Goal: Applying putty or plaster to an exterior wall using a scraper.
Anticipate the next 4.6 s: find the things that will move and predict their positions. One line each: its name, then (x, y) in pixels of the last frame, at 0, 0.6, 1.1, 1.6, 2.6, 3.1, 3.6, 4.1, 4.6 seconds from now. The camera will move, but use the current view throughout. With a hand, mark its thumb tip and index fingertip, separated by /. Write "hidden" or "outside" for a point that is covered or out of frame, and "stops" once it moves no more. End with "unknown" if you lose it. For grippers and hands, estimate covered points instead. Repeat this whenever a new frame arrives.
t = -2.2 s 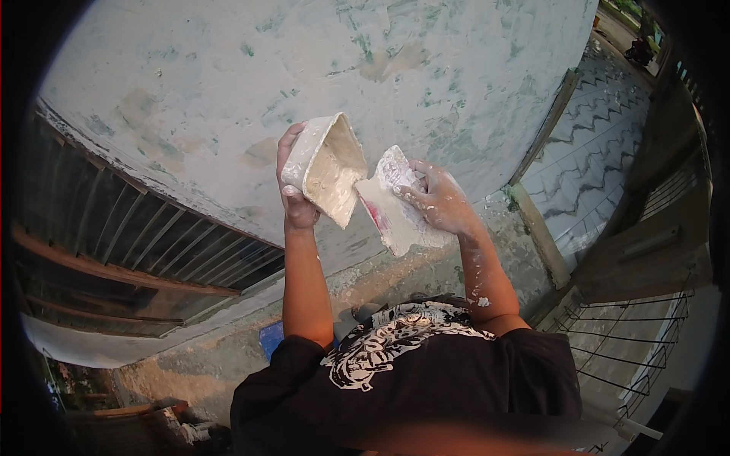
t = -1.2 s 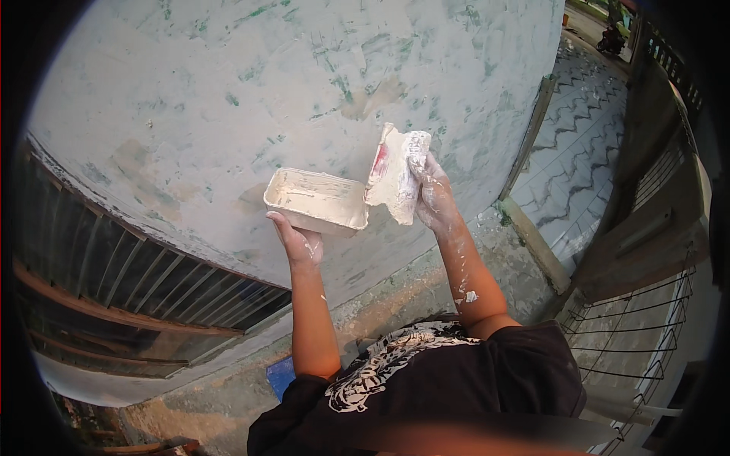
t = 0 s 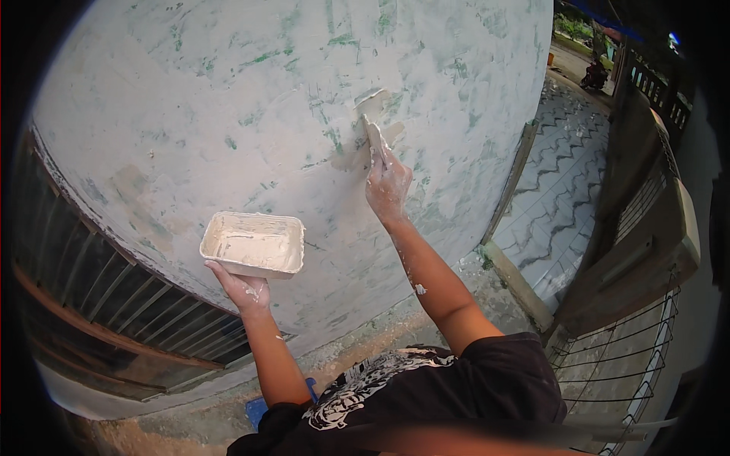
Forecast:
white rectangular putty tub: (252, 244) (250, 256) (248, 266) (238, 286) (225, 308) (194, 330) (173, 336) (184, 335) (197, 313)
putty-covered wide scraper: (373, 135) (333, 162) (324, 177) (416, 89) (296, 228) (257, 292) (173, 328) (178, 330) (207, 287)
right hand: (382, 153)/(383, 138) (353, 174)/(344, 157) (327, 200)/(317, 177) (412, 103)/(417, 94) (304, 242)/(299, 232) (256, 278)/(258, 264) (177, 324)/(179, 310) (177, 331)/(183, 322) (205, 277)/(207, 262)

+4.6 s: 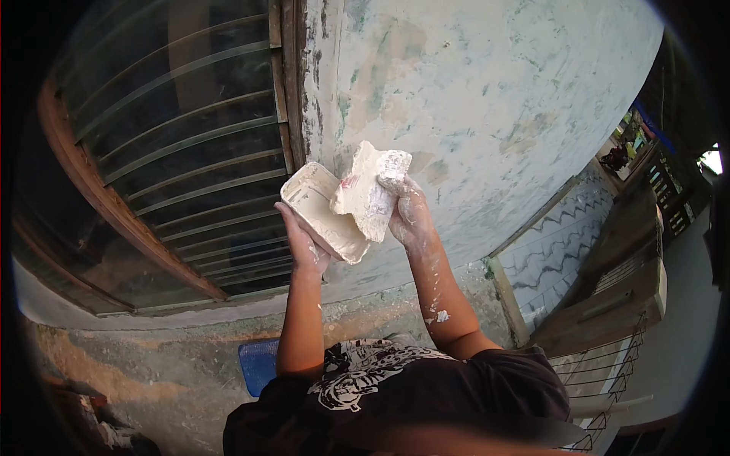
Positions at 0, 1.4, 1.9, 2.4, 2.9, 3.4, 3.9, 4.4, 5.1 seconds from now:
white rectangular putty tub: (323, 215) (245, 220) (242, 228) (256, 202) (240, 216) (239, 220) (236, 234) (222, 251) (249, 242)
putty-covered wide scraper: (370, 189) (382, 100) (467, 77) (368, 95) (334, 95) (323, 93) (435, 59) (409, 108) (349, 182)
left hand: (275, 203)/(308, 183) (200, 247)/(211, 218) (198, 255)/(209, 225) (210, 226)/(225, 195) (198, 246)/(210, 213) (197, 248)/(207, 217) (196, 261)/(205, 232) (183, 282)/(192, 252) (206, 266)/(215, 235)
right hand: (385, 177)/(380, 164) (384, 131)/(384, 97) (464, 94)/(464, 86) (384, 117)/(373, 93) (350, 115)/(339, 87) (338, 111)/(327, 85) (437, 77)/(436, 64) (405, 118)/(407, 103) (359, 169)/(355, 160)

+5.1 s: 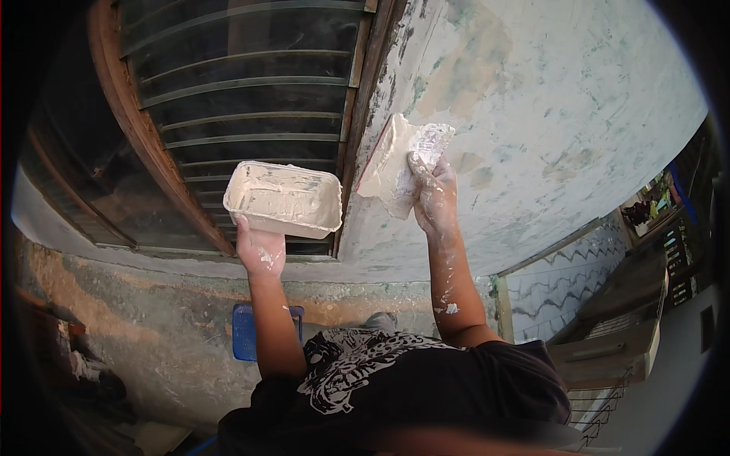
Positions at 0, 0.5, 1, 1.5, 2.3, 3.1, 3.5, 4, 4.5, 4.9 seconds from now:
white rectangular putty tub: (283, 199) (315, 194) (370, 200) (433, 214) (455, 223) (415, 204) (403, 205) (359, 204) (357, 198) (343, 194)
putty-covered wide scraper: (401, 163) (395, 179) (421, 225) (488, 279) (511, 242) (452, 243) (471, 233) (443, 200) (461, 216) (427, 220)
left hand: (232, 215)/(247, 186) (265, 194)/(286, 168) (322, 180)/(349, 166) (397, 190)/(416, 181) (432, 196)/(446, 191) (391, 165)/(415, 168) (379, 166)/(406, 169) (325, 166)/(356, 167) (325, 162)/(357, 160) (313, 158)/(346, 156)
right hand: (416, 153)/(412, 144) (397, 187)/(398, 182) (416, 229)/(416, 220) (494, 280)/(492, 272) (515, 248)/(511, 235) (462, 240)/(451, 236) (478, 236)/(474, 227) (423, 205)/(434, 203) (446, 220)/(448, 221) (412, 234)/(418, 229)

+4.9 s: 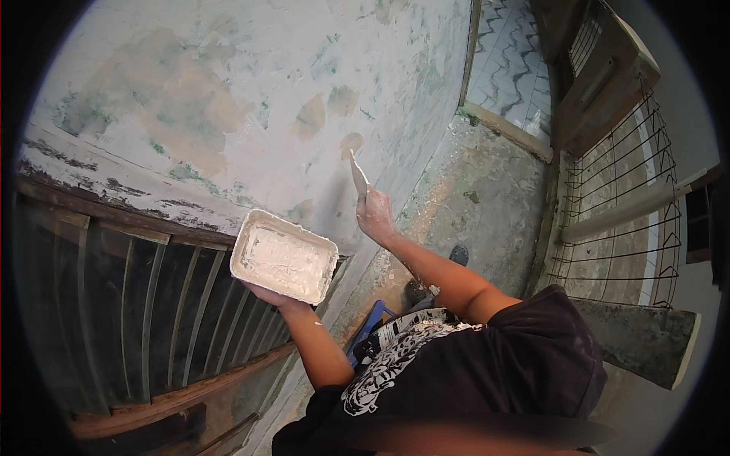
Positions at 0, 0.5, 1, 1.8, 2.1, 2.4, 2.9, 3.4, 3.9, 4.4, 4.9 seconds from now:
white rectangular putty tub: (284, 256) (277, 269) (270, 283) (277, 265) (278, 265) (276, 271) (272, 280) (280, 269) (287, 264) (277, 261) (295, 228)
putty-covered wide scraper: (358, 174) (330, 195) (357, 151) (327, 200) (383, 169) (323, 137) (359, 163) (395, 152) (376, 115) (353, 127) (410, 132)
left hand: (237, 271)/(249, 234) (233, 282)/(245, 248) (227, 297)/(238, 260) (234, 277)/(248, 241) (232, 279)/(245, 241) (231, 284)/(245, 246) (228, 293)/(240, 257) (233, 282)/(249, 244) (241, 274)/(255, 239) (230, 275)/(242, 238) (242, 245)/(254, 208)
right hand: (362, 199)/(361, 188) (343, 211)/(339, 202) (358, 174)/(358, 166) (338, 219)/(338, 210) (380, 171)/(382, 169) (321, 173)/(322, 162) (364, 148)/(363, 150) (394, 151)/(391, 151) (382, 117)/(375, 116) (356, 127)/(350, 130) (406, 135)/(404, 124)

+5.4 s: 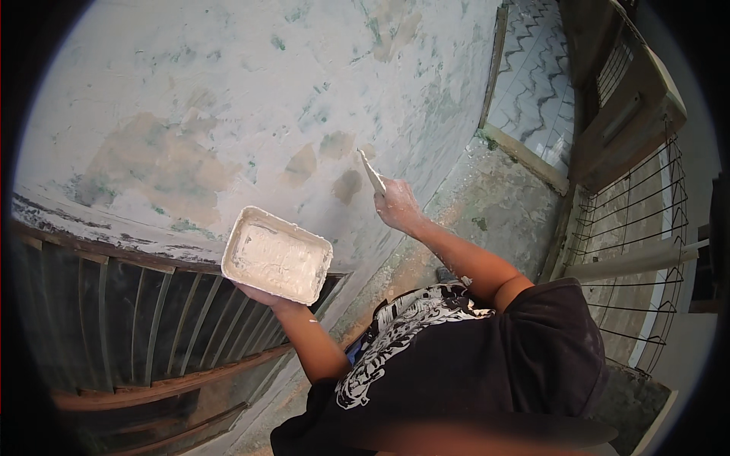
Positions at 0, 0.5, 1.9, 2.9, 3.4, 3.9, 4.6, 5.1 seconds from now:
white rectangular putty tub: (277, 255) (278, 262) (438, 131) (401, 145) (430, 153) (422, 147) (401, 163) (407, 153)
putty-covered wide scraper: (372, 172) (325, 181) (484, 159) (486, 166) (457, 137) (449, 163) (455, 165) (469, 140)
left hand: (226, 271)/(239, 233) (232, 282)/(241, 241) (401, 105)/(423, 97) (347, 141)/(373, 119) (401, 117)/(426, 117) (384, 123)/(413, 108) (365, 166)/(377, 146) (398, 163)/(367, 132)
right hand: (379, 195)/(378, 186) (340, 211)/(341, 206) (484, 172)/(480, 156) (489, 172)/(489, 161) (472, 152)/(472, 127) (459, 177)/(462, 151) (463, 152)/(454, 144) (471, 138)/(470, 132)

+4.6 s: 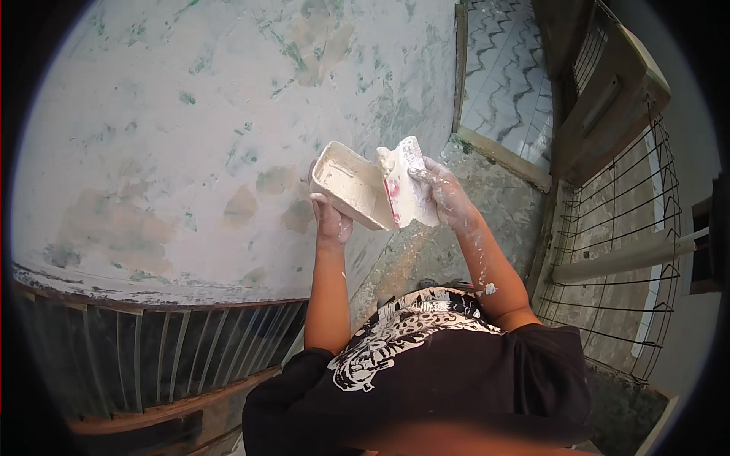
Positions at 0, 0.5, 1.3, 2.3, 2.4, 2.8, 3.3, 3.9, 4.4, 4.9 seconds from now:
white rectangular putty tub: (351, 186) (354, 175) (369, 144) (323, 162) (322, 165) (325, 174) (326, 170) (357, 170) (355, 176) (381, 138)
putty-covered wide scraper: (406, 184) (433, 150) (418, 141) (365, 153) (369, 153) (406, 129) (395, 140) (393, 153) (412, 125) (429, 124)
left hand: (310, 195)/(329, 170) (341, 189)/(316, 156) (362, 154)/(324, 141) (307, 181)/(278, 167) (305, 184)/(276, 170) (304, 201)/(275, 187) (310, 196)/(287, 182) (337, 179)/(317, 168) (337, 179)/(319, 169) (364, 139)/(341, 125)
right hand: (413, 169)/(405, 161) (435, 148)/(435, 141) (414, 149)/(414, 150) (374, 161)/(370, 157) (382, 163)/(378, 160) (405, 126)/(399, 127) (400, 147)/(400, 147) (403, 161)/(400, 159) (413, 132)/(413, 129) (422, 129)/(421, 132)

